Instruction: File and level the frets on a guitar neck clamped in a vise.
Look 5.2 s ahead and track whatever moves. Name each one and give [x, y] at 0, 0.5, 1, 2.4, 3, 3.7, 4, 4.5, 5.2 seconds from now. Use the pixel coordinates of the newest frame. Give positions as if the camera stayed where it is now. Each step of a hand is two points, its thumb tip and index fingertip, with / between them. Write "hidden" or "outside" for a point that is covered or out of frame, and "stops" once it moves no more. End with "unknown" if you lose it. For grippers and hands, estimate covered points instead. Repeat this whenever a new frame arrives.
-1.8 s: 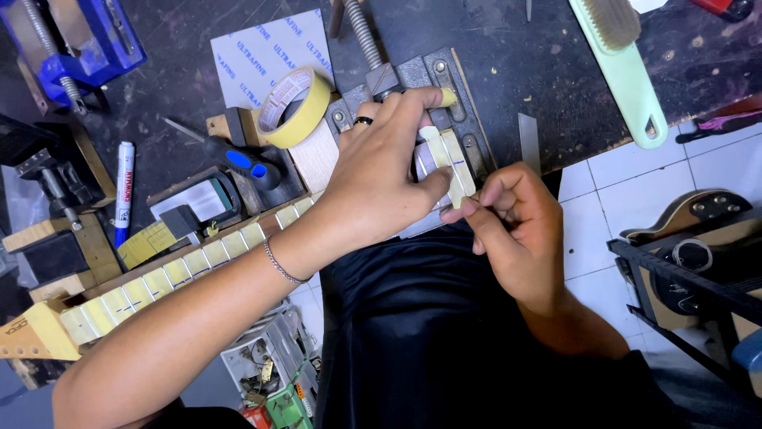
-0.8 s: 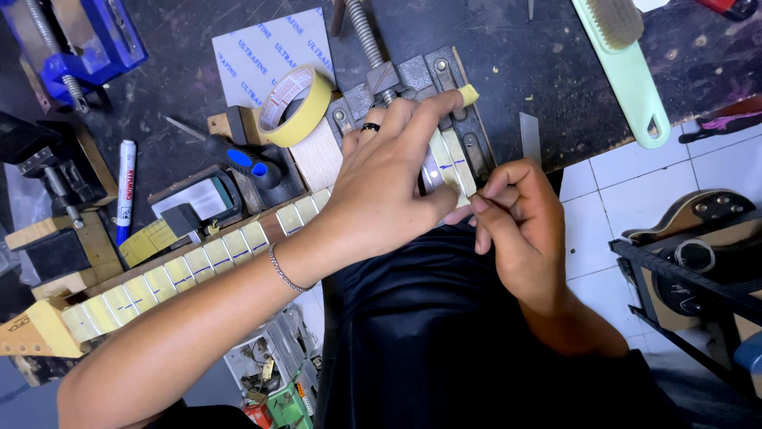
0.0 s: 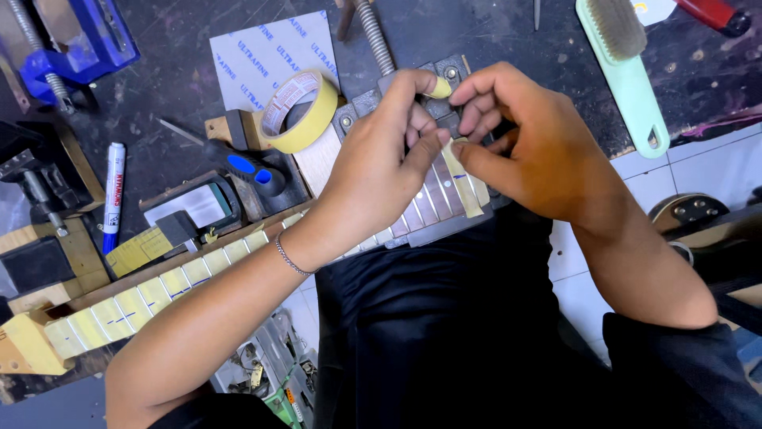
left hand: [443, 136]/[435, 97] [438, 133]/[432, 95] [433, 127]/[426, 90] [428, 124]/[433, 96] [428, 123]/[431, 90] [426, 123]/[425, 87] [426, 121]/[429, 87] [425, 126]/[431, 90] [433, 137]/[434, 97]
right hand: [455, 152]/[452, 106] [457, 166]/[446, 108] [456, 157]/[441, 103] [468, 193]/[455, 114] [462, 142]/[451, 102] [456, 140]/[440, 98] [462, 147]/[449, 95] [478, 186]/[462, 115] [537, 193]/[564, 152]

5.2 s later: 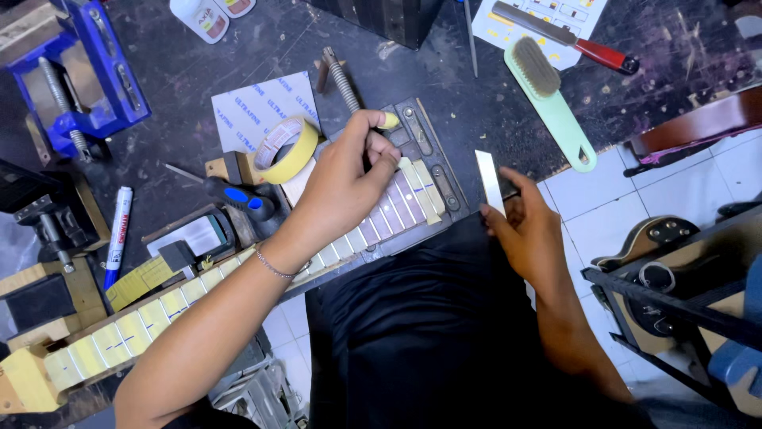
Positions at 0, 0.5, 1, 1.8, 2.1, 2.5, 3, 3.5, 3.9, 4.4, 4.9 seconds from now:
snap-off utility knife blade: [491, 185] [449, 202] [439, 204] [438, 208] [451, 229] [463, 251] [460, 242] [463, 261] [461, 243] [461, 241] [467, 245]
left hand: [391, 161]/[390, 131] [412, 218]/[387, 165] [410, 220]/[381, 170] [410, 219]/[380, 174] [409, 218]/[380, 173] [411, 220]/[382, 170] [405, 216]/[377, 172] [401, 217]/[374, 173] [404, 218]/[377, 175] [407, 218]/[384, 177] [409, 221]/[389, 179]
right hand: [491, 209]/[510, 173] [463, 232]/[461, 190] [456, 232]/[449, 192] [458, 237]/[449, 196] [473, 255]/[458, 216] [491, 280]/[472, 242] [490, 271]/[478, 234] [499, 293]/[475, 259] [491, 273]/[477, 239] [491, 271]/[480, 242] [497, 277]/[485, 247]

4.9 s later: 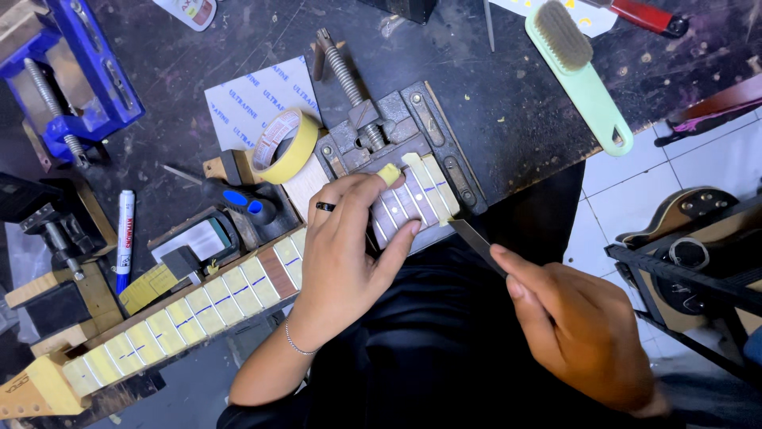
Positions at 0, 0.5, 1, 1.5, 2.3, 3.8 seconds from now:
snap-off utility knife blade: [480, 248] [479, 253] [477, 248] [482, 241] [442, 189] [470, 244]
left hand: [414, 225]/[389, 179] [436, 232]/[436, 221] [434, 220]/[429, 209] [425, 215]/[422, 191] [409, 227]/[397, 211] [427, 218]/[420, 205]
right hand: [514, 284]/[499, 251] [515, 286]/[499, 258] [513, 279]/[495, 247] [513, 274]/[500, 241] [472, 220]/[459, 185] [496, 274]/[485, 239]

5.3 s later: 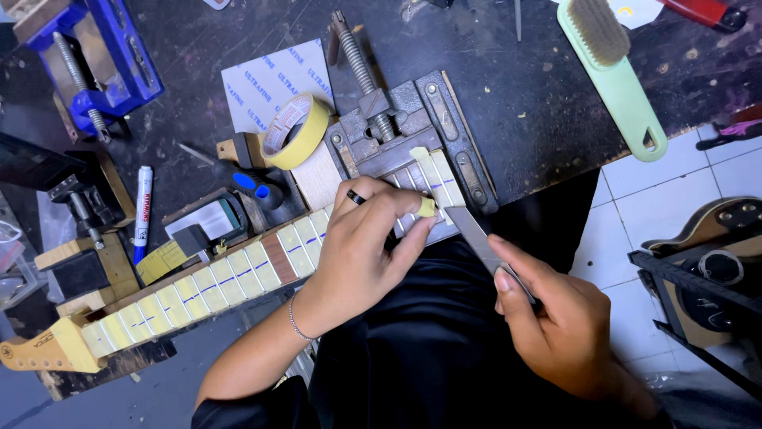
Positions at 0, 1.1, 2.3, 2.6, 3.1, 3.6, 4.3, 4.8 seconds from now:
snap-off utility knife blade: [476, 240] [475, 247] [514, 277] [526, 294] [529, 285] [514, 263] [446, 224] [419, 190]
narrow strip of yellow masking tape: [436, 186] [386, 149] [432, 187] stops
left hand: [430, 219]/[418, 210] [340, 135]/[335, 125] [421, 171]/[406, 84] [415, 157]/[418, 71] [417, 171]/[417, 71] [444, 222]/[432, 87] [388, 147]/[395, 101] [407, 166]/[415, 123]
right hand: [505, 278]/[495, 239] [501, 285]/[492, 250] [520, 313]/[535, 277] [529, 328]/[548, 295] [530, 320]/[550, 286] [521, 295]/[536, 261] [467, 278]/[456, 241] [445, 245]/[422, 207]

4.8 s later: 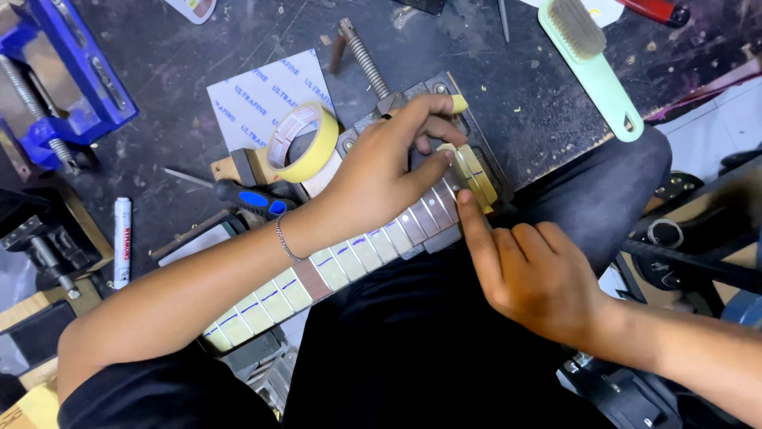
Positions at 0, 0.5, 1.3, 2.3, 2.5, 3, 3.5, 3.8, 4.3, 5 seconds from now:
snap-off utility knife blade: [458, 179] [460, 177] [467, 190] [460, 179] [460, 176] [459, 172] [491, 226] [501, 238] [493, 225] [527, 241]
narrow strip of yellow masking tape: [464, 174] [464, 174] [464, 174] [464, 174] [464, 174] [464, 174] [464, 174] [464, 174] [464, 174] [455, 149]
left hand: [442, 157]/[452, 113] [443, 159]/[445, 111] [446, 159]/[445, 112] [444, 152]/[444, 110] [444, 152]/[444, 110] [445, 153]/[445, 111] [445, 150]/[446, 108] [447, 150]/[453, 108] [455, 158]/[466, 113] [505, 188]/[551, 199]
right hand: [491, 228]/[463, 195] [491, 227]/[463, 190] [488, 248]/[467, 201] [493, 234]/[465, 195] [488, 227]/[463, 190] [486, 226]/[460, 188] [529, 288]/[501, 243] [511, 300]/[509, 252] [523, 281]/[498, 239] [547, 282]/[534, 249]

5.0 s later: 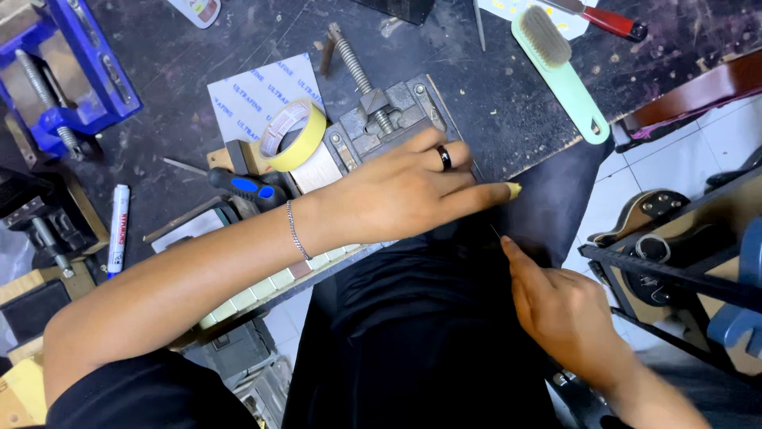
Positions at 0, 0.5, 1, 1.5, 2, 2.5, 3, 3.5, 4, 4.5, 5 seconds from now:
snap-off utility knife blade: [498, 235] [482, 237] [466, 224] [464, 224] [466, 222] [463, 224] [527, 144] [485, 139] [482, 146] [482, 146] [495, 146]
narrow strip of yellow masking tape: [423, 140] [416, 122] hidden hidden hidden hidden hidden hidden hidden hidden hidden
left hand: [466, 174]/[505, 183] [415, 75]/[419, 75] [372, 30]/[375, 14] [410, 140]/[402, 73] [432, 157]/[410, 78] [452, 176]/[426, 105] [290, 182]/[277, 176] [196, 216]/[204, 190] [296, 163]/[254, 154] [311, 159]/[346, 137] [341, 171]/[335, 142]
right hand: [517, 275]/[504, 242] [491, 245]/[482, 227] [469, 227]/[459, 211] [465, 224]/[454, 221] [465, 225]/[457, 218] [469, 229]/[456, 214] [541, 167]/[535, 136] [490, 158]/[504, 122] [483, 171]/[499, 128] [498, 177]/[525, 130] [511, 189]/[534, 160]

